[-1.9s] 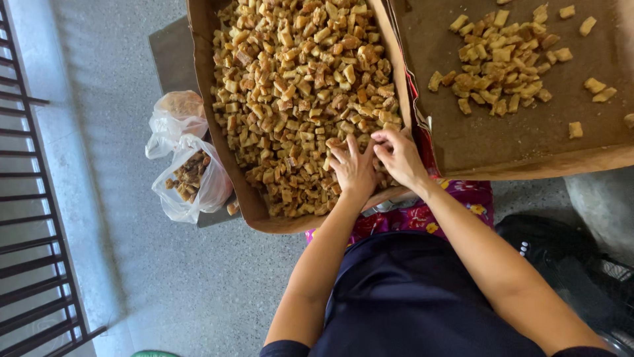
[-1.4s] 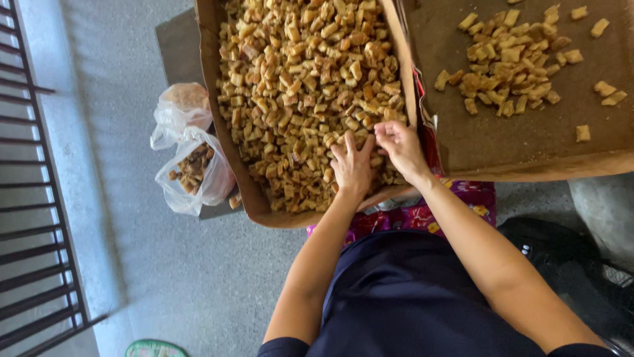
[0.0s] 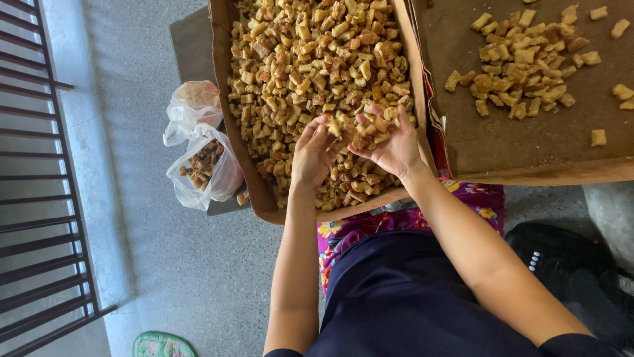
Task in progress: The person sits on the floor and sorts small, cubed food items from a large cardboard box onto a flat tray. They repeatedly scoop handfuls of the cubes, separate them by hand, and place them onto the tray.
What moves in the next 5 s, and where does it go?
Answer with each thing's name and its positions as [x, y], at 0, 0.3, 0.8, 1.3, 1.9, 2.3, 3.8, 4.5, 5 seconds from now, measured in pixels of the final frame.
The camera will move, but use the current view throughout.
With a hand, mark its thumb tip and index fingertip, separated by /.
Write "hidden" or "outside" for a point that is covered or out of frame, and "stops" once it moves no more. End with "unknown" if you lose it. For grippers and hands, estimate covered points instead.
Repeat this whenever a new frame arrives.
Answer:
handful of golden food cubes: [374, 127] [373, 127] [378, 126] [372, 142] [372, 145] [374, 151] [378, 135] hidden hidden
small handful of golden food cubes: [336, 128] [327, 138] hidden hidden hidden hidden hidden hidden hidden
left hand: [319, 127]/[327, 118] [311, 134]/[321, 124] [362, 134]/[355, 130] [366, 133]/[366, 118] [371, 132]/[360, 129] [373, 137]/[366, 127] [362, 139]/[359, 124] [336, 131]/[345, 120] [346, 132]/[355, 127]
right hand: [404, 106]/[374, 109] [405, 105]/[372, 108] [394, 116]/[370, 109] [375, 120]/[366, 135] [374, 125]/[369, 134] [378, 124]/[370, 138] [392, 115]/[366, 112] [420, 91]/[413, 88] [378, 125]/[356, 130]

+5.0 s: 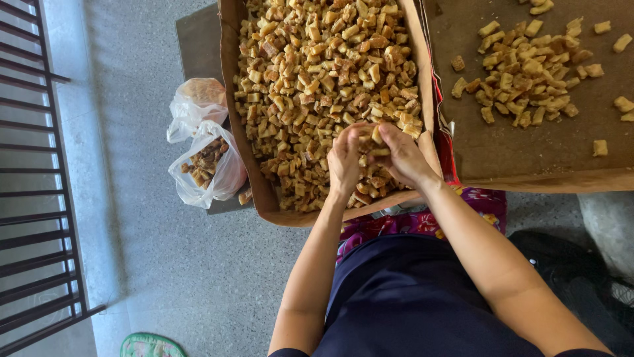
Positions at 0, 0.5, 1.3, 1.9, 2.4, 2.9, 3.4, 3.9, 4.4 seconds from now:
handful of golden food cubes: [371, 142] [373, 151] [370, 146] [383, 147] [370, 143] [371, 146] [369, 134] [431, 125] [394, 141]
left hand: [352, 134]/[361, 129] [377, 140]/[369, 139] [356, 135]/[361, 136] [368, 144]/[368, 142] [362, 141]/[361, 132] [334, 136]/[352, 136] [356, 140]/[360, 131] [357, 131]/[352, 128] [373, 134]/[371, 128]
right hand: [387, 128]/[363, 132] [383, 131]/[365, 150] [383, 138]/[366, 139] [395, 128]/[380, 138] [380, 141]/[368, 138] [381, 144]/[374, 137] [381, 144]/[371, 131] [435, 104]/[423, 117] [396, 122]/[380, 120]

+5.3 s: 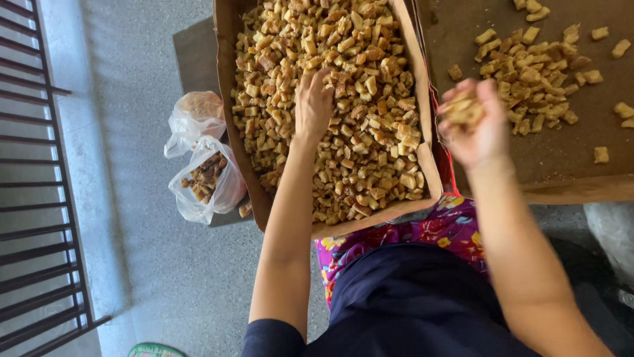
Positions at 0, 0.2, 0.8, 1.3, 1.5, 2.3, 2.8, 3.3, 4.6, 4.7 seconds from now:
handful of golden food cubes: [462, 111] [543, 66] hidden hidden hidden hidden hidden hidden hidden hidden
handful of golden food cubes: hidden hidden [374, 159] [382, 150] [383, 150] [378, 160] [384, 150] [392, 146] hidden hidden
left hand: [331, 86]/[330, 68] [349, 100]/[340, 77] [372, 146]/[369, 133] [367, 139]/[367, 118] [374, 138]/[371, 117] [366, 151]/[367, 147] [335, 161]/[339, 157] [220, 158]/[210, 149] [381, 163]/[356, 119] [381, 165]/[356, 120]
right hand: [486, 86]/[465, 94] [525, 74]/[559, 55] [385, 133]/[367, 144] [403, 121]/[367, 128] [405, 123]/[373, 126] [381, 137]/[373, 145] [395, 128]/[386, 138] [409, 123]/[382, 119] [497, 81]/[519, 59] [474, 89]/[492, 66]

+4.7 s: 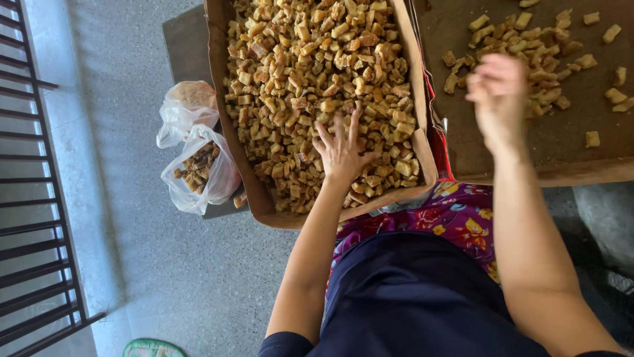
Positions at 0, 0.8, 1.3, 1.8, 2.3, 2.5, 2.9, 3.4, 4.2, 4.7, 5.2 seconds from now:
handful of golden food cubes: hidden hidden [372, 137] [386, 136] [383, 139] [398, 134] [519, 82] hidden hidden hidden hidden
left hand: [378, 156]/[353, 110] [343, 162]/[345, 146] [326, 130]/[331, 118] [368, 109]/[381, 107] [341, 111]/[346, 106] [336, 138]/[312, 118] [348, 150]/[309, 115] [347, 154]/[315, 120] [343, 158]/[325, 130] [386, 130]/[388, 112] [293, 110]/[296, 103]
right hand: [472, 77]/[489, 54] [384, 151]/[357, 138] [398, 114]/[373, 110] [399, 114]/[373, 118] [400, 113]/[378, 116] [419, 101]/[400, 112] [526, 57]/[542, 50] [386, 115]/[383, 112] [388, 121]/[382, 120] [406, 108]/[378, 117] [402, 111]/[384, 114]

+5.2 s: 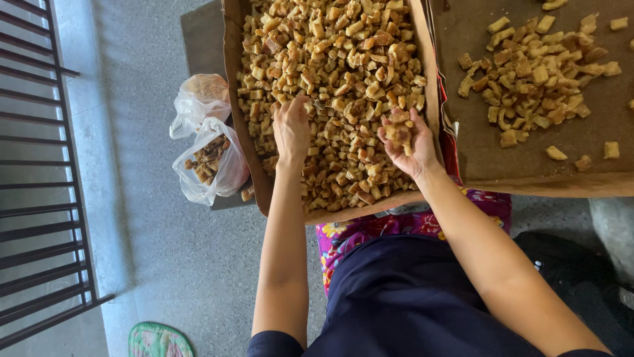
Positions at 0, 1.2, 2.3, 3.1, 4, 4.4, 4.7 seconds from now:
handful of golden food cubes: [398, 131] [397, 133] [401, 131] [401, 133] [535, 74] hidden hidden
left hand: [303, 107]/[306, 99] [231, 206]/[231, 204] [382, 176]/[366, 146] [386, 107]/[403, 103] [399, 185]/[384, 138] [394, 183]/[391, 148] [387, 179]/[393, 154]
right hand: [412, 110]/[394, 112] [409, 110]/[394, 112] [421, 110]/[398, 103] [420, 111]/[387, 114] [528, 60]/[552, 44] [406, 111]/[403, 105] [404, 119]/[399, 115]

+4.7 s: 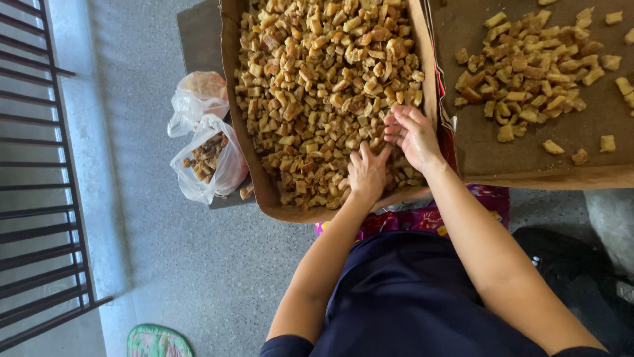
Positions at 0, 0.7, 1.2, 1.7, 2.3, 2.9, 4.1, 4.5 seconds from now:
handful of golden food cubes: hidden [394, 128] [391, 127] [392, 125] [397, 125] [406, 130] [550, 45] hidden
left hand: [383, 175]/[389, 149] [389, 106]/[390, 101] [386, 196]/[368, 164] [366, 153]/[361, 152] [386, 96]/[387, 95] [416, 125]/[419, 107] [331, 171]/[286, 144] [330, 169]/[297, 144]
right hand: [400, 114]/[395, 110] [411, 106]/[386, 102] [410, 104]/[388, 102] [417, 104]/[391, 96] [420, 100]/[387, 97] [412, 105]/[387, 105] [585, 14]/[604, 4] [379, 121]/[379, 114]

